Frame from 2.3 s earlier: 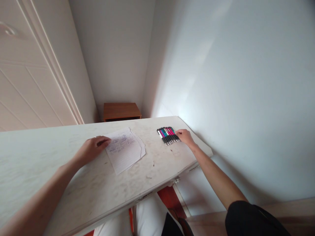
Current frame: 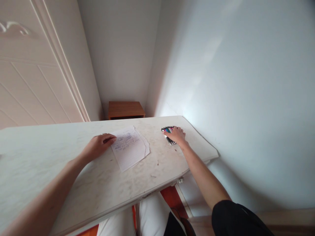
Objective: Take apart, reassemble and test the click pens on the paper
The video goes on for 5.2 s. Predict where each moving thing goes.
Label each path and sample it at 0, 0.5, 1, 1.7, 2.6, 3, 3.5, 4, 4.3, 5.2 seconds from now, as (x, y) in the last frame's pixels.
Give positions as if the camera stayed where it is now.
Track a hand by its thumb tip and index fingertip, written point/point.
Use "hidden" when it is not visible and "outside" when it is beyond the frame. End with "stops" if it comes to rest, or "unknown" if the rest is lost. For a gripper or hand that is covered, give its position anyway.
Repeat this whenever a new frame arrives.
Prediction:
white click pen barrel: hidden hidden hidden outside outside outside (44, 149) (120, 128) (120, 130) (127, 127)
left hand: (116, 139)/(116, 140) (115, 139)/(116, 140) (115, 139)/(116, 140) (112, 135)/(112, 137) (75, 138)/(75, 134) outside (45, 155)/(37, 152) (123, 133)/(118, 132) (124, 135)/(120, 134) (122, 132)/(121, 130)
right hand: (164, 132)/(173, 129) (164, 132)/(173, 129) (167, 128)/(173, 130) (131, 138)/(131, 142) (128, 137)/(129, 141) (129, 137)/(128, 141) (129, 137)/(128, 141) (131, 131)/(131, 137) (132, 128)/(134, 136) (139, 123)/(141, 133)

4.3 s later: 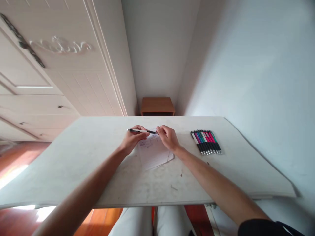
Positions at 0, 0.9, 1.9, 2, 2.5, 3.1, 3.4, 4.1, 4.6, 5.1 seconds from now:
white click pen barrel: (142, 131) (149, 128) (147, 128) (148, 127) (150, 127) (150, 128) (149, 129) (151, 127) stops
left hand: (148, 134)/(145, 131) (147, 130)/(147, 128) (145, 128)/(145, 127) (143, 126)/(145, 126) (144, 128)/(143, 131) (142, 128)/(139, 137) (141, 125)/(136, 138) (142, 127)/(141, 134) (145, 130)/(142, 130) (144, 129)/(142, 126)
right hand: (157, 128)/(158, 135) (164, 123)/(166, 133) (162, 125)/(164, 135) (163, 124)/(166, 135) (166, 121)/(167, 132) (166, 122)/(167, 132) (165, 123)/(166, 133) (166, 122)/(166, 131) stops

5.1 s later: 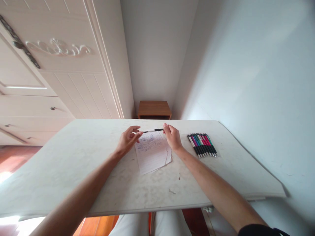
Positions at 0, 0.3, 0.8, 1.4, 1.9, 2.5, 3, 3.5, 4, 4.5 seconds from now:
small silver pen tip: hidden hidden (163, 130) (165, 129) (168, 131) (170, 132) hidden hidden hidden hidden
left hand: (142, 132)/(141, 129) (141, 132)/(140, 136) (138, 129)/(137, 140) (136, 128)/(135, 138) (137, 129)/(136, 139) (137, 129)/(136, 139) (137, 129)/(136, 139) (142, 133)/(140, 128) (140, 133)/(141, 134) (139, 132)/(136, 140)
right hand: (165, 124)/(165, 134) (164, 124)/(164, 134) (164, 124)/(164, 134) (164, 129)/(165, 131) (170, 133)/(166, 131) (171, 124)/(168, 125) (155, 132)/(157, 139) (157, 129)/(159, 136) (156, 131)/(158, 139) (156, 132)/(157, 139)

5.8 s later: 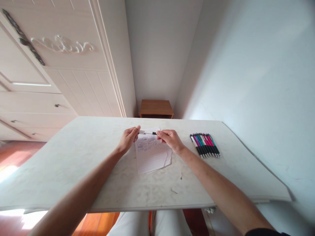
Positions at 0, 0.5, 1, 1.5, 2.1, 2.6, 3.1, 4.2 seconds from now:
left hand: (140, 127)/(135, 138) (139, 124)/(139, 135) (143, 129)/(142, 125) (140, 127)/(140, 129) (139, 126)/(140, 121) (136, 122)/(139, 128) (138, 124)/(137, 137) (143, 131)/(142, 123)
right hand: (157, 132)/(158, 141) (157, 133)/(158, 141) (155, 136)/(154, 142) (153, 138)/(156, 146) (156, 135)/(156, 141) stops

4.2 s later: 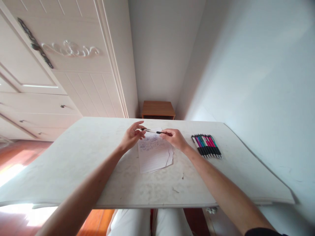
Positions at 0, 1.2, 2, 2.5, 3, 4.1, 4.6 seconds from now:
left hand: (146, 131)/(145, 123) (147, 131)/(147, 130) (147, 131)/(146, 129) (143, 126)/(144, 137) (148, 131)/(146, 132) (145, 129)/(144, 136) (145, 130)/(144, 128)
right hand: (160, 135)/(159, 136) (161, 133)/(161, 130) (161, 131)/(162, 139) (160, 135)/(162, 134) (162, 132)/(164, 135) (163, 132)/(164, 133) (165, 131)/(167, 131)

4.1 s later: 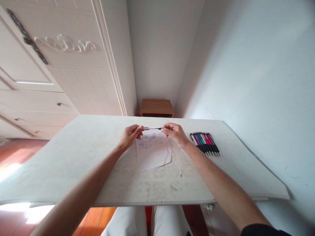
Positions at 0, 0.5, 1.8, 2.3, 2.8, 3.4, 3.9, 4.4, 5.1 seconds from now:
white click pen barrel: (146, 128) (144, 127) (141, 131) (141, 130) (139, 131) (136, 131) (135, 134) (136, 135) (143, 136)
black pen grip section: (164, 128) (165, 127) (170, 132) (171, 133) (174, 132) (175, 132) (174, 132) (173, 131) (168, 134)
thin ink refill: (156, 128) (157, 128) (163, 134) (161, 135) (161, 136) (161, 136) (161, 136) (161, 136) (157, 135)
left hand: (143, 127)/(142, 134) (143, 128)/(142, 126) (139, 130)/(142, 129) (138, 129)/(141, 128) (135, 131)/(138, 130) (134, 131)/(136, 130) (134, 134)/(135, 133) (137, 137)/(137, 134) (148, 138)/(149, 135)
right hand: (162, 130)/(163, 131) (164, 129)/(165, 129) (169, 133)/(171, 133) (170, 134)/(171, 134) (173, 135)/(173, 134) (177, 134)/(175, 133) (176, 135)/(175, 132) (169, 133)/(167, 132) (164, 134)/(162, 136)

